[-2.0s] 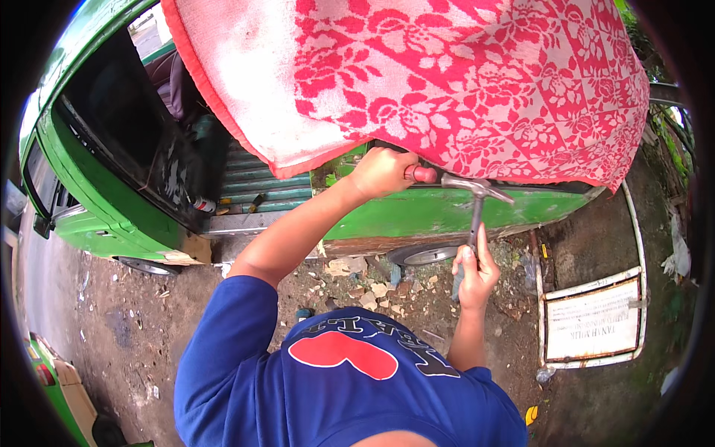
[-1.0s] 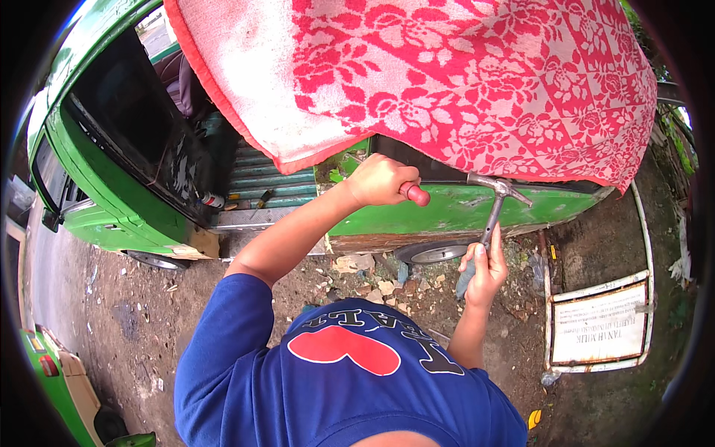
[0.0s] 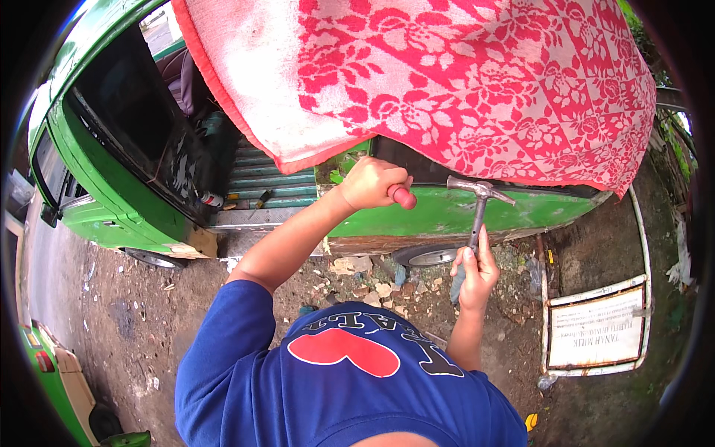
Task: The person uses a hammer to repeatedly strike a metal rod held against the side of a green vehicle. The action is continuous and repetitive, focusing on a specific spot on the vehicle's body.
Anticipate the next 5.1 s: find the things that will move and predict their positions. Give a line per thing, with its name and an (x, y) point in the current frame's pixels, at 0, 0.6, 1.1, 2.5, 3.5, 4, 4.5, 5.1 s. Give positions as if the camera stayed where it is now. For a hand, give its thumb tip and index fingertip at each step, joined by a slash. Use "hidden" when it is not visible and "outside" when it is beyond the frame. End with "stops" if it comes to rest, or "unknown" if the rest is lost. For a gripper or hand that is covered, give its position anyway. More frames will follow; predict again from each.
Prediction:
red-handled screwdriver: (400, 194) (412, 180) (414, 175) (420, 178) (421, 179) (422, 181) (409, 192) (347, 226)
claw hammer with gray grip: (477, 221) (469, 223) (473, 212) (492, 219) (500, 225) (502, 225) (462, 224) (459, 235)
left hand: (411, 184)/(392, 187) (418, 174)/(403, 173) (418, 170)/(403, 168) (415, 181)/(414, 173) (418, 180)/(411, 175) (420, 182)/(411, 177) (407, 190)/(403, 184) (376, 209)/(355, 202)
right hand: (467, 251)/(480, 225) (462, 255)/(476, 228) (468, 243)/(481, 215) (471, 250)/(486, 223) (476, 249)/(490, 226) (474, 247)/(491, 226) (453, 249)/(463, 226) (453, 258)/(461, 236)

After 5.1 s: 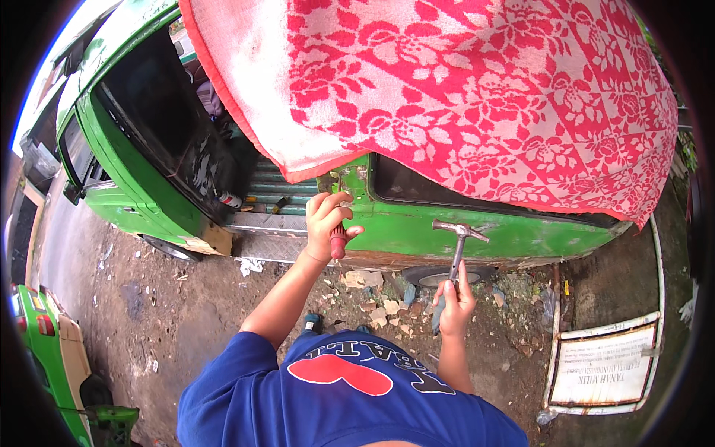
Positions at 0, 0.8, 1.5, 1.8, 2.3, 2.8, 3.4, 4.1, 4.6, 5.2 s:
red-handled screwdriver: (337, 238) (310, 252) (315, 238) (321, 245) (357, 245) (386, 232) (402, 225) (414, 201) (414, 195) (418, 192)
claw hammer with gray grip: (457, 258) (440, 280) (438, 267) (439, 268) (438, 276) (444, 274) (451, 270) (440, 241) (448, 247) (483, 255)
left hand: (368, 224)/(348, 216) (335, 232)/(324, 229) (332, 229)/(325, 224) (337, 245)/(329, 234) (376, 253)/(350, 236) (394, 237)/(375, 224) (405, 225)/(391, 217) (408, 201)/(403, 193) (407, 195)/(402, 188) (410, 194)/(405, 188)
right hand: (447, 282)/(459, 260) (435, 302)/(443, 279) (423, 295)/(433, 269) (420, 294)/(434, 267) (419, 300)/(434, 277) (428, 299)/(440, 276) (437, 296)/(446, 273) (437, 270)/(457, 244) (441, 278)/(464, 252) (458, 279)/(479, 255)

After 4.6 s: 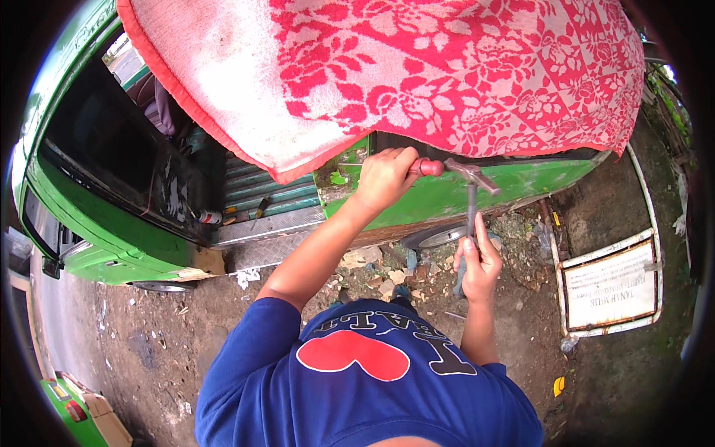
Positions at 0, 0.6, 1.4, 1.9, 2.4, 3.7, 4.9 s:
red-handled screwdriver: (422, 167) (425, 163) (424, 162) (395, 158) (406, 180) (422, 181) (402, 194)
claw hammer with gray grip: (470, 211) (505, 212) (472, 208) (494, 203) (486, 209) (503, 233) (480, 218)
left hand: (415, 168)/(410, 161) (418, 166)/(412, 161) (419, 166)/(412, 159) (395, 163)/(385, 157) (408, 179)/(399, 174) (417, 182)/(409, 174) (405, 195)/(400, 185)
right hand: (472, 243)/(486, 213) (488, 240)/(500, 212) (473, 239)/(485, 208) (482, 232)/(492, 202) (478, 238)/(487, 209) (476, 261)/(497, 231) (467, 249)/(466, 224)

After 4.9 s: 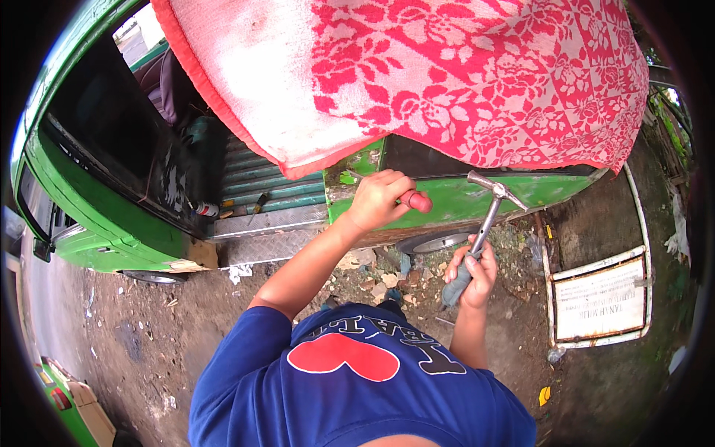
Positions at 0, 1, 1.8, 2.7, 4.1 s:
red-handled screwdriver: (412, 199) (421, 200) (429, 192) (425, 196) (424, 180)
claw hammer with gray grip: (486, 227) (487, 240) (498, 249) (489, 255) (467, 236)
left hand: (415, 199)/(411, 189) (418, 204)/(410, 194) (423, 195)/(416, 187) (423, 198)/(414, 191) (415, 180)/(407, 174)
right hand: (472, 255)/(472, 232) (479, 261)/(476, 244) (479, 268)/(490, 243) (478, 274)/(487, 248) (466, 259)/(472, 234)

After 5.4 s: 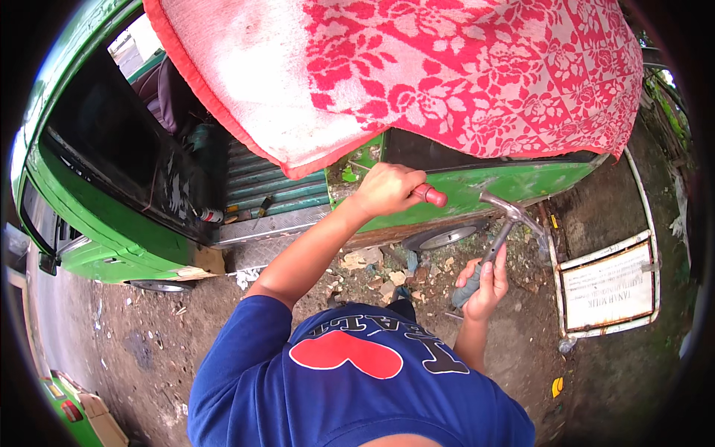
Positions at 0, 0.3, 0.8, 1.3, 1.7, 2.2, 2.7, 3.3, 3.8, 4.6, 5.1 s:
red-handled screwdriver: (426, 192) (429, 187) (431, 186) (424, 194) (416, 195) (424, 201) (436, 193) (429, 198) (422, 205) (439, 194) (396, 215)
claw hammer with gray grip: (499, 239) (509, 243) (490, 234) (491, 235) (485, 237) (481, 237) (486, 241) (460, 245) (446, 248) (475, 252) (477, 246)
left hand: (422, 193)/(412, 187) (424, 187)/(415, 181) (426, 187)/(416, 180) (421, 194)/(411, 187) (411, 197)/(407, 189) (418, 203)/(413, 195) (428, 197)/(418, 190) (420, 200)/(413, 193) (415, 206)/(407, 198) (430, 195)/(425, 186) (410, 211)/(402, 201)
right hand: (484, 263)/(495, 238) (488, 264)/(502, 238) (485, 259)/(496, 237) (483, 255)/(492, 233) (478, 257)/(486, 235) (475, 257)/(481, 236) (477, 259)/(484, 239) (457, 265)/(465, 247) (442, 264)/(449, 246) (467, 265)/(477, 249) (470, 262)/(479, 245)

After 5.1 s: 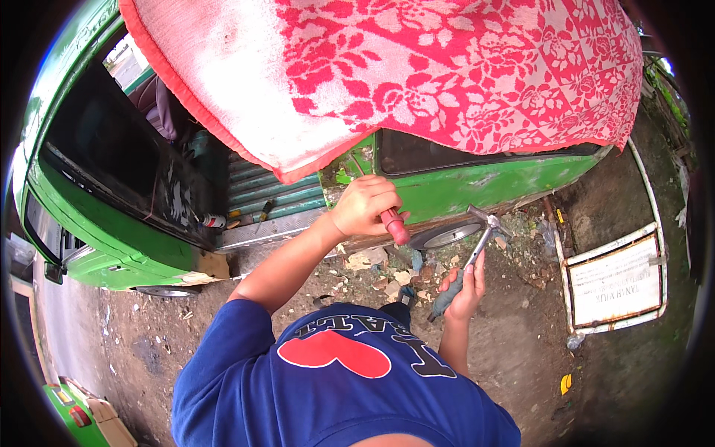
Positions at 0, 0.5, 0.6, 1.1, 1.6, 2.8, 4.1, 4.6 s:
red-handled screwdriver: (391, 221) (378, 222) (371, 222) (345, 220) (346, 218) (361, 202) (349, 187) (330, 184)
claw hammer with gray grip: (478, 249) (479, 239) (480, 236) (485, 224) (484, 226) (430, 278) (418, 257) (382, 253)
left hand: (405, 217)/(396, 206) (399, 217)/(378, 212) (397, 209)/(374, 210) (373, 194)/(355, 207) (374, 193)/(357, 204) (373, 166)/(365, 184) (361, 157)/(353, 176) (344, 154)/(344, 171)
right hand: (471, 267)/(480, 248) (475, 255)/(483, 232) (479, 251)/(485, 227) (486, 243)/(486, 219) (486, 244)/(486, 220) (447, 276)/(443, 262) (435, 262)/(424, 246) (416, 266)/(406, 250)

